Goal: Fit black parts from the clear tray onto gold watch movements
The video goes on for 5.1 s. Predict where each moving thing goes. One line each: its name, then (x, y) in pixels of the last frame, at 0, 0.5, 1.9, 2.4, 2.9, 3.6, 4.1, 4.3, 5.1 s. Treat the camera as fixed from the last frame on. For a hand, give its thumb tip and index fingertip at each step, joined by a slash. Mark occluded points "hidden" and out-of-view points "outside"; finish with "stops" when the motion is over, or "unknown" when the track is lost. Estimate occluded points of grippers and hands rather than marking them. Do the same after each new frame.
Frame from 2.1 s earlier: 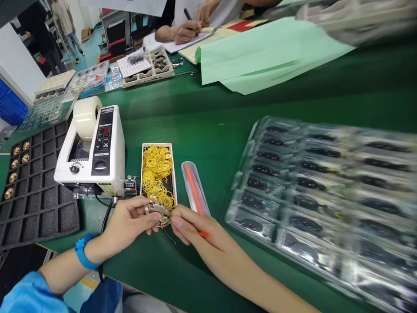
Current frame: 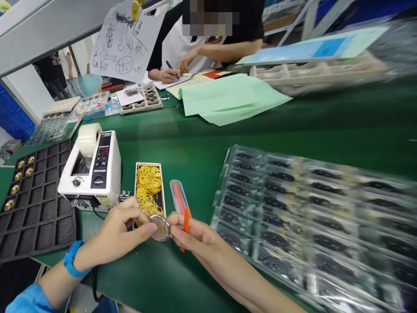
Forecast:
orange plastic stick: (186, 228) (185, 226) hidden (180, 173) (205, 220) (260, 231) (214, 248) (218, 261) (193, 269)
gold watch case: (158, 228) (159, 230) hidden (243, 143) stops
gold watch case: (9, 204) (9, 204) (9, 204) (14, 210) (41, 212) (150, 220) (150, 215) (149, 213) (153, 219)
left hand: (156, 224)/(149, 236) (155, 227)/(147, 238) (46, 209)/(51, 203) (20, 211)/(20, 211) unknown

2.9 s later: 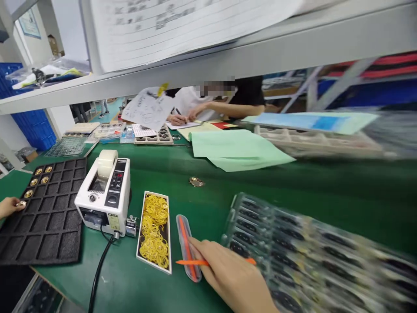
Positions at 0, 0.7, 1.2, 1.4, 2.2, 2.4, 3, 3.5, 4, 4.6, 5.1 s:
orange plastic stick: (212, 263) (264, 279) (218, 288) (222, 304) (197, 310) (209, 305) (227, 295) (223, 295) (182, 278) (181, 260) (188, 262)
gold watch case: (51, 216) (159, 243) (158, 240) (158, 238) (160, 246) (158, 246) (156, 247) (150, 251) (154, 246) (157, 251) (144, 228)
right hand: (200, 252)/(185, 242) (233, 242)/(201, 254) (182, 264)/(173, 271) (181, 274)/(168, 275) (179, 276)/(161, 262) (190, 277)/(172, 267) (201, 269)/(184, 256) (201, 272)/(183, 255) (169, 259)/(164, 259) (169, 252)/(165, 257) (175, 252)/(172, 261)

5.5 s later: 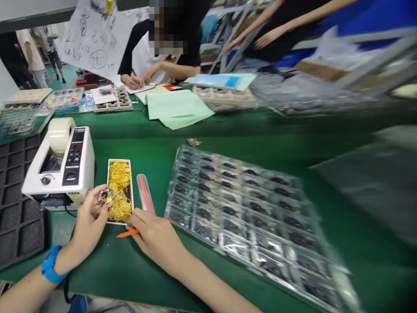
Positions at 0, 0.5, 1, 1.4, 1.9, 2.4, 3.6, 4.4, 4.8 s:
orange plastic stick: (138, 230) (264, 166) (221, 174) (184, 181) (152, 204) (151, 207) (143, 208) (154, 255) (147, 226)
gold watch case: (106, 197) (108, 199) (111, 201) (120, 208) (128, 210) (129, 212) (124, 217) stops
round metal watch back: hidden hidden hidden (168, 183) (130, 211) (129, 212) (124, 216) hidden hidden
left hand: (111, 202)/(108, 187) (117, 205)/(109, 188) (118, 205)/(114, 192) (126, 213)/(126, 199) (133, 220)/(134, 198) (133, 222)/(135, 200) (131, 211)/(126, 208) (125, 216)/(122, 216) (133, 217)/(129, 208)
right hand: (133, 224)/(130, 228) (250, 171)/(253, 176) unknown

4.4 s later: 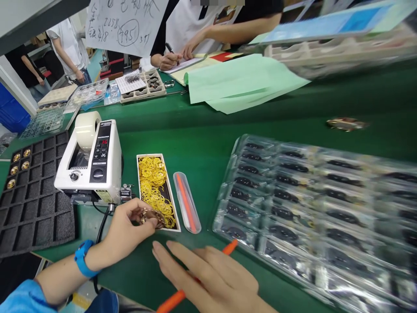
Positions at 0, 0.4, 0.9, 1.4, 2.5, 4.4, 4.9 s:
orange plastic stick: (199, 276) (188, 238) (187, 239) (186, 238) (186, 258) (201, 226) (179, 224)
gold watch case: (151, 218) (156, 221) (152, 223) (149, 219) (144, 223) (157, 218) (155, 237)
round metal watch back: hidden hidden hidden hidden hidden (163, 211) (158, 224)
left hand: (157, 221)/(153, 220) (168, 224)/(162, 212) (160, 224)/(163, 215) (163, 222)/(158, 214) (155, 232)/(149, 228) (95, 206)/(96, 215) (150, 225)/(141, 239)
right hand: (169, 251)/(155, 248) (166, 218)/(158, 216) (165, 223)/(157, 220) (162, 220)/(159, 220) (162, 228)/(165, 246) (168, 219)/(168, 226) (166, 220)/(162, 231)

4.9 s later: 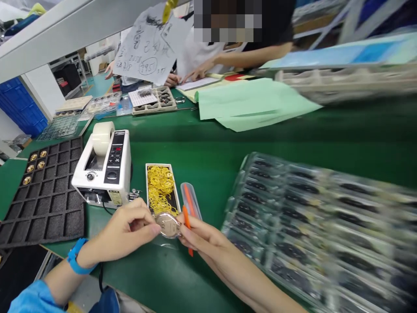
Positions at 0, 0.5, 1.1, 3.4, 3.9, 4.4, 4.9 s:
orange plastic stick: (188, 228) (188, 229) (190, 227) (207, 202) (251, 217) (223, 236) (205, 269)
gold watch case: (167, 225) (170, 221) (166, 214) (229, 153) stops
gold watch case: (27, 180) (27, 180) (27, 180) hidden (178, 241) (161, 207) (159, 207)
left hand: (160, 224)/(150, 237) (166, 229)/(158, 241) (158, 220)/(148, 228) unknown
right hand: (175, 222)/(170, 234) (178, 227)/(175, 242) (179, 223)/(177, 239) (205, 201)/(200, 208) (247, 200)/(209, 212) (199, 228)/(187, 229) (202, 262)/(172, 253)

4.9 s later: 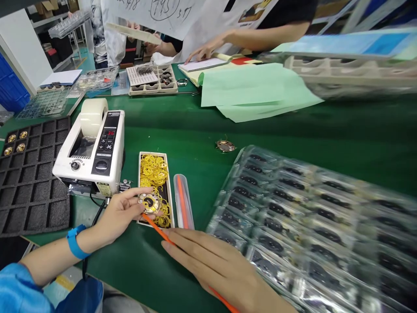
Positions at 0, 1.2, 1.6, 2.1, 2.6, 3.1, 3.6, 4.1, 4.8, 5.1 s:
orange plastic stick: (190, 263) (238, 259) (231, 261) (174, 246) (178, 221) (189, 233) (270, 241) outside (206, 216) (188, 209)
gold watch case: (150, 203) (156, 214) (150, 216) (156, 218) (160, 221) (146, 201) (145, 195) (140, 194) (157, 211) (160, 215)
round metal watch back: hidden hidden hidden hidden hidden hidden hidden hidden (176, 210) (158, 213)
left hand: (154, 205)/(157, 189) (161, 226)/(163, 203) (163, 225)/(160, 213) (162, 224)/(165, 207) (159, 233)/(169, 208) (144, 211)/(150, 190) (140, 200)/(138, 183) (135, 198)/(130, 178) (154, 211)/(159, 190) (158, 218)/(167, 197)
right hand: (187, 256)/(158, 247) (206, 230)/(190, 225) (204, 229)/(187, 226) (174, 227)/(165, 222) (169, 216)/(163, 220) (171, 223)/(170, 234) (238, 218)/(224, 218) (398, 254)/(383, 258) (181, 208)/(180, 222) (165, 209)/(165, 219)

